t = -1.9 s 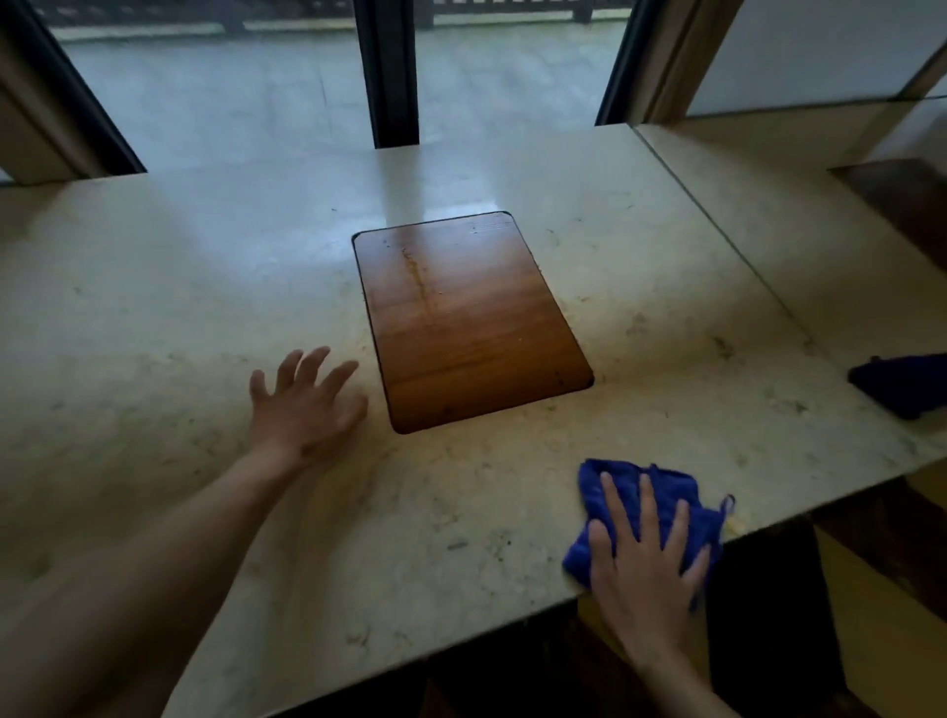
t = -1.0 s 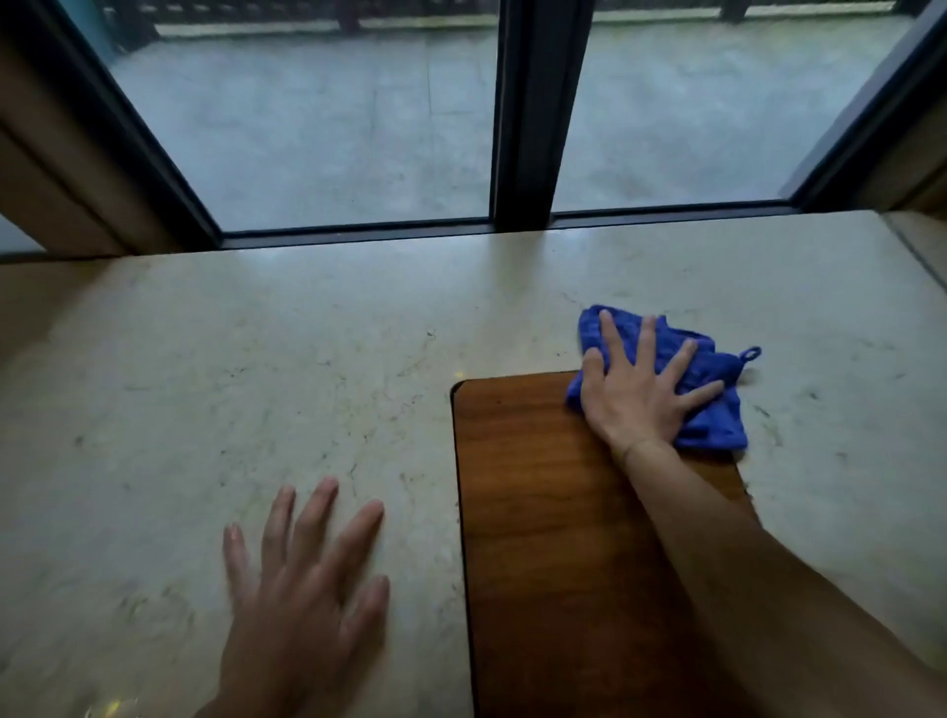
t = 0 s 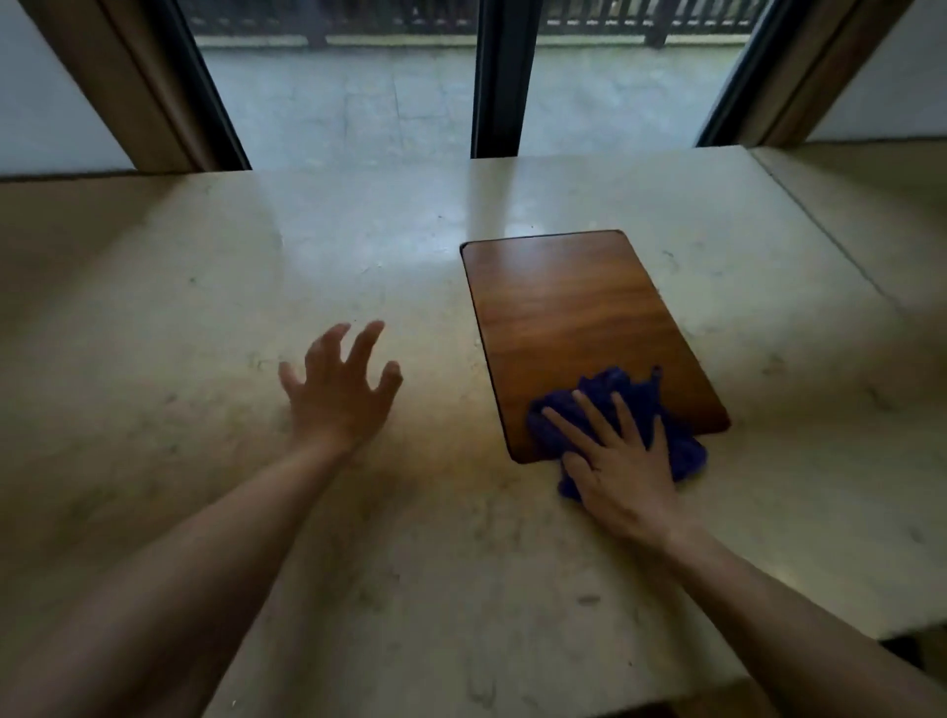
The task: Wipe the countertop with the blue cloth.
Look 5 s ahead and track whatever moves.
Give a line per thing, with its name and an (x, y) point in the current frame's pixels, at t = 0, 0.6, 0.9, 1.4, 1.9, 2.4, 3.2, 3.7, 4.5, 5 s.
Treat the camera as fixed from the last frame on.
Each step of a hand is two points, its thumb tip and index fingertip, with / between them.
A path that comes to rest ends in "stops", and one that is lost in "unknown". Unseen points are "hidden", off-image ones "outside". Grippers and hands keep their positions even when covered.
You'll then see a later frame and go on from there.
blue cloth: (617, 432) (513, 571) (474, 342) (394, 170) (382, 355) outside (325, 197) (247, 243) outside (193, 423)
left hand: (394, 369)/(377, 327) (232, 416)/(223, 381) (201, 369)/(189, 341) (210, 380)/(194, 343) (194, 372)/(190, 340) (42, 435)/(50, 398) (80, 411)/(86, 372) (70, 411)/(83, 370) outside outside
right hand: (571, 450)/(556, 404) (444, 541)/(454, 484) (423, 316)/(432, 283) (357, 167)/(353, 155) (338, 380)/(335, 346) (253, 681)/(294, 610) (279, 191)/(288, 172) (211, 265)/(198, 243) outside/(67, 685) (123, 403)/(168, 368)

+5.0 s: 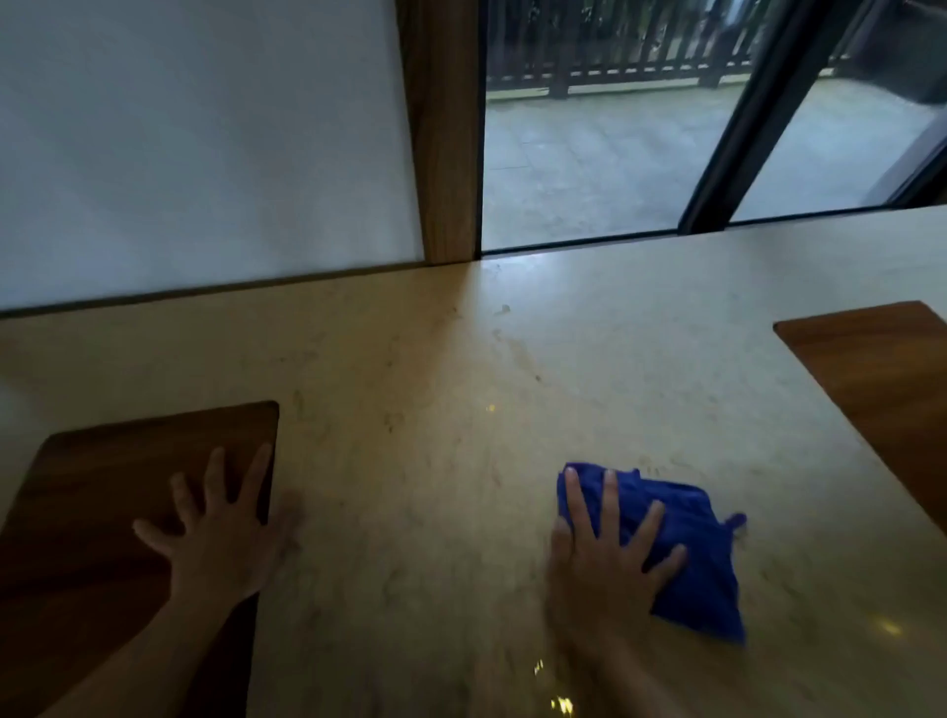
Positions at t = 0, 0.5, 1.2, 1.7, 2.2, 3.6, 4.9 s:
blue cloth: (656, 545) (544, 279) (547, 476) outside (504, 557) outside (357, 308)
left hand: (296, 493)/(261, 448) (306, 481)/(261, 434) (293, 489)/(263, 447) (212, 626)/(204, 564) (173, 516)/(158, 470) (105, 703)/(116, 631) (72, 583)/(75, 539)
right hand: (561, 521)/(575, 478) (501, 264)/(502, 253) (485, 486)/(474, 445) outside (426, 533)/(443, 482) outside (322, 300)/(331, 275)

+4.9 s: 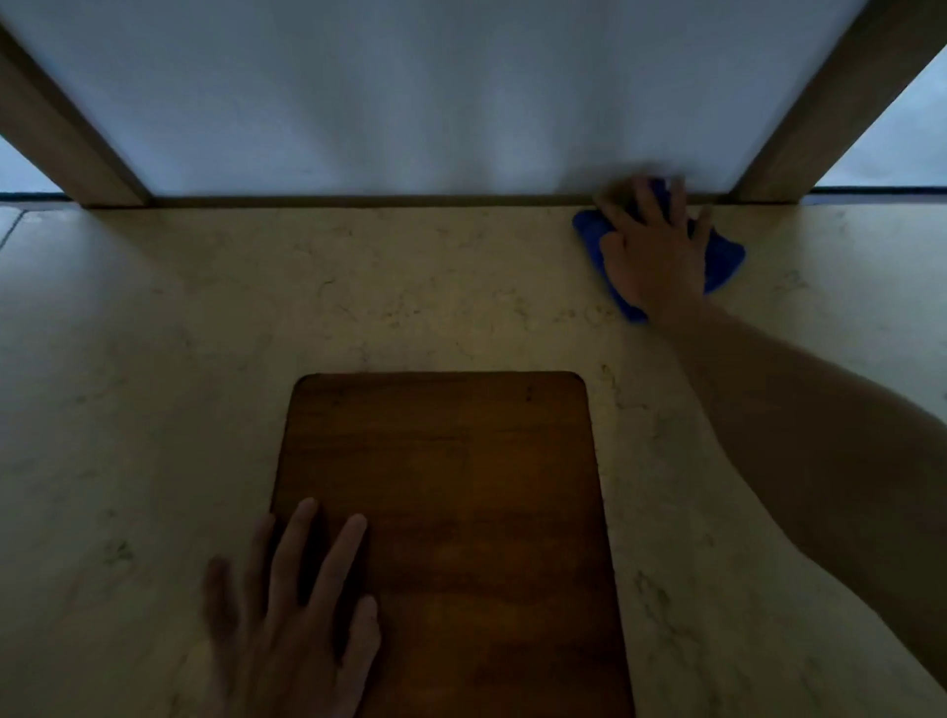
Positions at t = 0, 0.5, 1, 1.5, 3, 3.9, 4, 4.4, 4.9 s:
blue cloth: (657, 249) (647, 477) outside outside outside hidden hidden hidden hidden
left hand: (367, 587)/(347, 519) (372, 590)/(355, 516) outside outside outside unknown
right hand: (615, 231)/(619, 196) (602, 499)/(590, 431) outside outside outside unknown

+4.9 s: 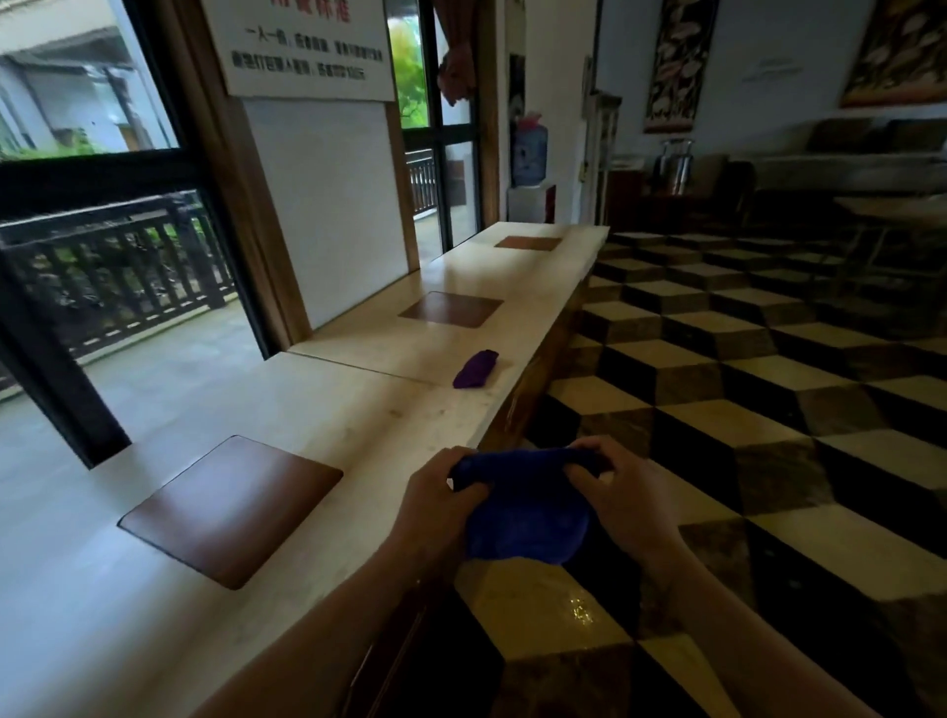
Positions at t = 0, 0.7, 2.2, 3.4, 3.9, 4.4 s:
blue cloth: (527, 500) (539, 354) (469, 273) (425, 295) (430, 313) (434, 339)
left hand: (485, 476)/(490, 464) (509, 343)/(513, 331) (450, 275)/(452, 269) (408, 300)/(408, 296) (412, 319)/(413, 314) (414, 340)/(414, 341)
right hand: (571, 460)/(568, 446) (563, 332)/(560, 322) (478, 257)/(475, 252) (422, 281)/(418, 280) (426, 298)/(423, 297) (425, 324)/(422, 328)

